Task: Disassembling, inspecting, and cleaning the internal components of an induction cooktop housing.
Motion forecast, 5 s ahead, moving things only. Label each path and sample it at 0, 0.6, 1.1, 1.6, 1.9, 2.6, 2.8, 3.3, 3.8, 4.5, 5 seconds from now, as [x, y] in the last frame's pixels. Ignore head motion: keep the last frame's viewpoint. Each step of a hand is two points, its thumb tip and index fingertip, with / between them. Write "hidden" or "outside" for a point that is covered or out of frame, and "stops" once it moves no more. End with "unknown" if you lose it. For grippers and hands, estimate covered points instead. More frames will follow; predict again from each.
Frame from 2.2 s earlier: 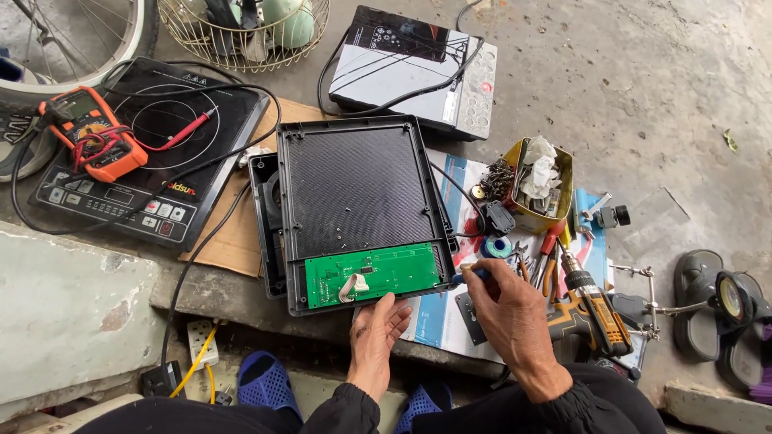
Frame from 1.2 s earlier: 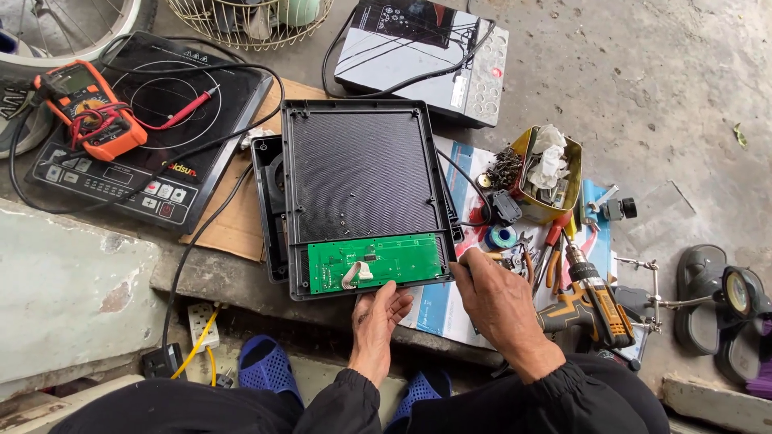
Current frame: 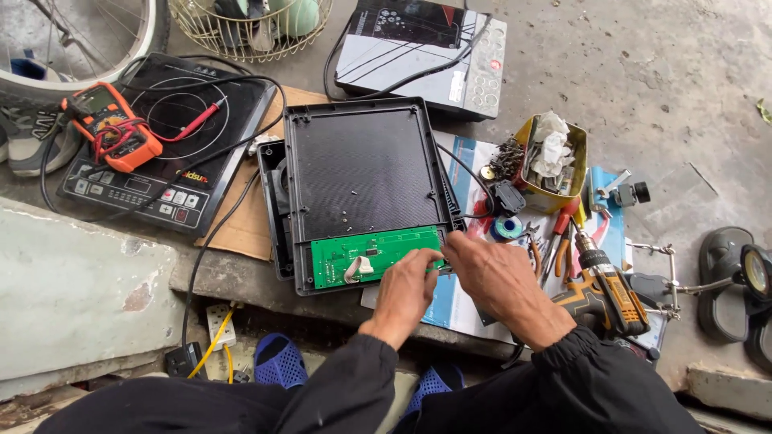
green and tan control circuit board: [375, 257] [375, 257] [375, 257] [375, 257] [375, 257] [375, 257] [375, 257] [370, 251] [382, 259] [381, 262] [353, 309]
blue-handled screwdriver: [444, 264] [445, 255] [454, 265] [461, 265] [470, 264] [547, 224] [544, 226] [495, 258] [499, 238] [507, 262] [507, 262]
left hand: [430, 275]/[435, 260] [433, 268]/[431, 269] [437, 273]/[438, 272] [435, 274]/[440, 273] [434, 280]/[436, 279] [426, 217]/[425, 218] [393, 222]/[392, 219] [357, 283]/[350, 242] [356, 255]/[355, 247] [317, 282]/[332, 267] [294, 323]/[324, 304]
right hand: [448, 252]/[457, 253] [454, 256]/[451, 246] [458, 257]/[468, 258] [462, 264]/[462, 250] [475, 265]/[469, 251] [565, 231]/[564, 224] [562, 230]/[560, 224] [512, 261]/[510, 259] [497, 256]/[497, 250] [417, 286]/[370, 279] [390, 316]/[370, 307]

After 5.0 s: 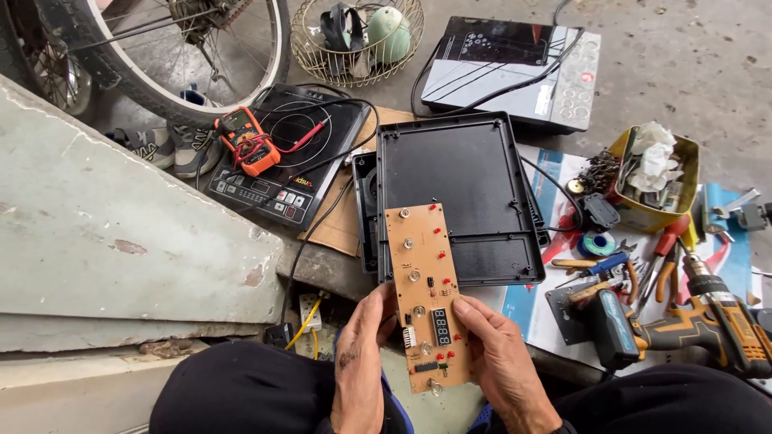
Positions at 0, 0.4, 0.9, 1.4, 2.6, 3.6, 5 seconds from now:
left hand: [376, 301]/[402, 289] [389, 306]/[396, 290] stops
right hand: [462, 305]/[442, 298] [453, 305]/[436, 300] [450, 307]/[432, 305] [450, 308]/[434, 304] [448, 308]/[434, 307] [445, 309]/[429, 308] [448, 307]/[437, 300]

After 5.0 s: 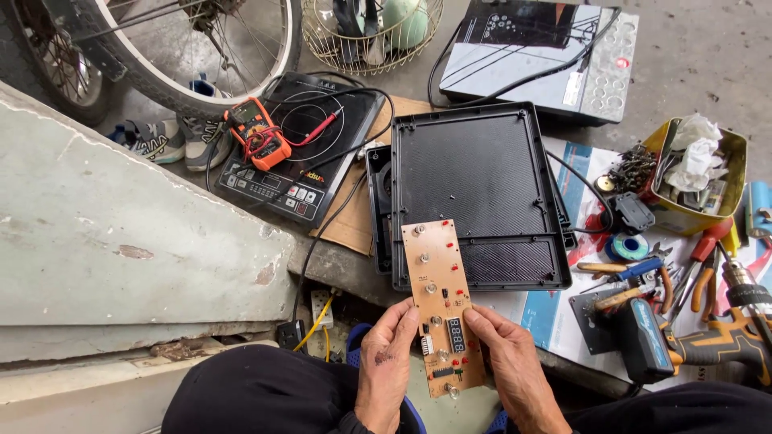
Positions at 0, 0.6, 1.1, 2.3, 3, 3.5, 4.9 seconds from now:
green and tan control circuit board: [443, 307] [444, 308] [443, 309] [440, 309] [443, 299] [450, 284] [445, 292]
left hand: [413, 315]/[422, 303] [414, 316]/[424, 306] [414, 316]/[425, 305] [412, 316]/[423, 306] [413, 314]/[415, 302] [437, 328]/[424, 304] [425, 321]/[421, 304]
right hand: [471, 316]/[458, 307] [472, 319]/[459, 311] [471, 317]/[457, 308] [468, 316]/[454, 307] [473, 310]/[460, 300] stops

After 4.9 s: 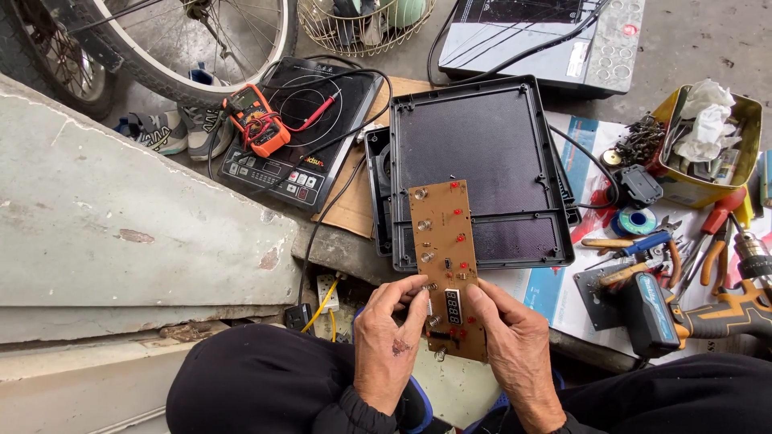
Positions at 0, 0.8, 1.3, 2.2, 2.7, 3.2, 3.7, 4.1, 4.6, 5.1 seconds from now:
green and tan control circuit board: [448, 271] [451, 282] [448, 287] [462, 273] [463, 275] [459, 273] [457, 275] [459, 268] stops
left hand: [426, 301]/[423, 284] [424, 292]/[424, 283] [430, 291]/[425, 291] [380, 277]/[404, 265] [401, 286]/[411, 278] [403, 284]/[410, 279] [397, 282]/[409, 279] [399, 293]/[412, 297] [426, 325]/[430, 318] [421, 325]/[431, 316]
right hand: [473, 299]/[468, 278] [479, 292]/[468, 281] [476, 294]/[462, 285] [492, 287]/[477, 279] [494, 287]/[479, 282] [489, 288]/[473, 282] [489, 288]/[472, 283] [490, 287]/[474, 276] stops

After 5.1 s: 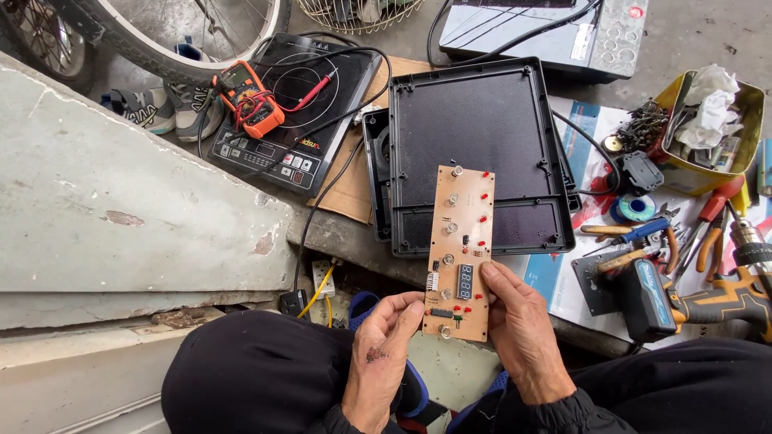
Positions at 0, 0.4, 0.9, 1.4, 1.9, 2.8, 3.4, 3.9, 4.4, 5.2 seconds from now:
green and tan control circuit board: [461, 254] [455, 252] [453, 251] [453, 253] [428, 278] [467, 242] [469, 241] [468, 241] [465, 237] [465, 233]
left hand: [417, 310]/[427, 301] [417, 308]/[424, 301] [411, 302]/[417, 304] [401, 292]/[407, 293] [384, 287]/[381, 276] [383, 286]/[375, 269] [383, 283]/[377, 266] [420, 302]/[417, 283] [423, 307]/[411, 279] [426, 306]/[411, 274]
right hand: [491, 270]/[474, 262] [486, 269]/[468, 258] [484, 269]/[465, 257] [485, 272]/[468, 261] [459, 287]/[446, 278] [486, 261]/[476, 254] [489, 260]/[479, 259] [491, 262]/[481, 259] [486, 263]/[476, 257] [486, 260]/[479, 253]

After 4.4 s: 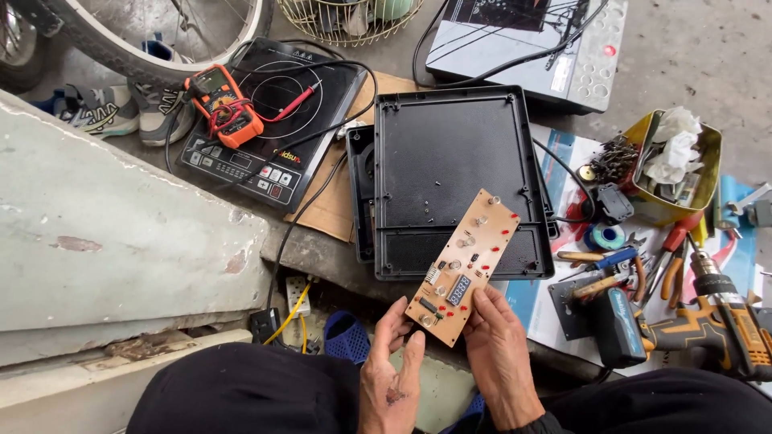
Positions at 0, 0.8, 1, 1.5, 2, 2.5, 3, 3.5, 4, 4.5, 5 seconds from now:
left hand: [418, 340]/[404, 307] [421, 339]/[404, 302] [421, 340]/[404, 303] [422, 341]/[403, 304] [423, 340]/[405, 305] [422, 340]/[407, 306] [422, 341]/[406, 307] [424, 340]/[407, 306] [422, 342]/[399, 305] [411, 333]/[388, 307] [476, 329]/[478, 341]
right hand: [482, 295]/[471, 287] [483, 292]/[474, 283] [483, 293]/[475, 283] [484, 293]/[477, 282] [483, 292]/[475, 281] [482, 291]/[473, 281] [480, 292]/[471, 280] [482, 291]/[471, 279] [487, 288]/[476, 276] [505, 293]/[514, 277] outside

